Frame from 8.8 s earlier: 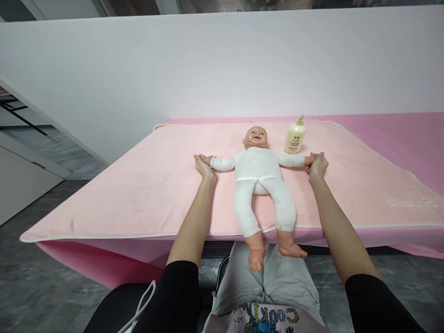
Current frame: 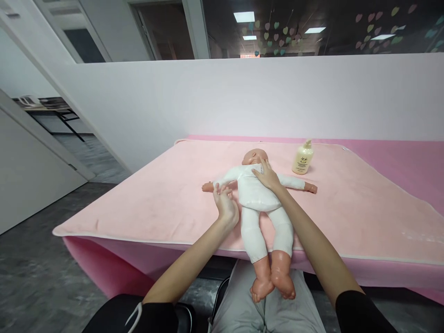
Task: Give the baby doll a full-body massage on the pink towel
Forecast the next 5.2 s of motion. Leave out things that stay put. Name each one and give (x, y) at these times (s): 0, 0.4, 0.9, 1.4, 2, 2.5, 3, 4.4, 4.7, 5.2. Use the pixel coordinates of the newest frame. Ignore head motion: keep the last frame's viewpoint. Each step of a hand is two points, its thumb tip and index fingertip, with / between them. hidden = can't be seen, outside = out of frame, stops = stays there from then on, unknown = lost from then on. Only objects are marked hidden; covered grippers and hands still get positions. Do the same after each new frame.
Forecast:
left hand: (228, 186)/(218, 177) (258, 178)/(256, 167) (257, 176)/(258, 169) (258, 186)/(262, 179) (262, 205)/(264, 190) (260, 191)/(262, 185) (262, 191)/(263, 188) (261, 180)/(264, 174) (261, 185)/(264, 179) (261, 180)/(262, 178)
right hand: (253, 170)/(260, 157) (269, 173)/(269, 169) (276, 173)/(274, 169) (272, 196)/(267, 185) (273, 206)/(271, 192) (272, 199)/(270, 198) (277, 194)/(270, 194) (268, 186)/(267, 185) (268, 185)/(267, 185) (272, 176)/(270, 169)

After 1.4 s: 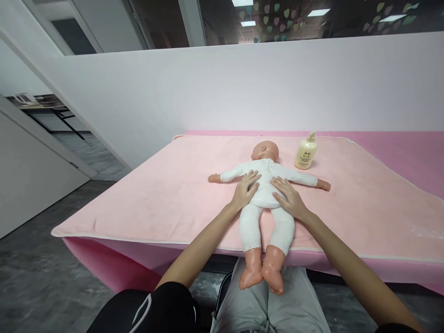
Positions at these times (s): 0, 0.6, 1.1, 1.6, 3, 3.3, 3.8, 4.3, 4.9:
left hand: (258, 184)/(263, 176) (263, 203)/(265, 188) (261, 188)/(263, 182) (263, 188)/(264, 185) (262, 177)/(264, 171) (262, 182)/(265, 176) (262, 177)/(263, 175) (262, 179)/(265, 176) (263, 170)/(262, 165)
right hand: (274, 194)/(268, 182) (274, 204)/(273, 190) (274, 197)/(271, 196) (279, 192)/(272, 191) (269, 183)/(268, 182) (269, 182)/(268, 182) (273, 173)/(271, 165) (270, 173)/(269, 170) (271, 172)/(269, 172)

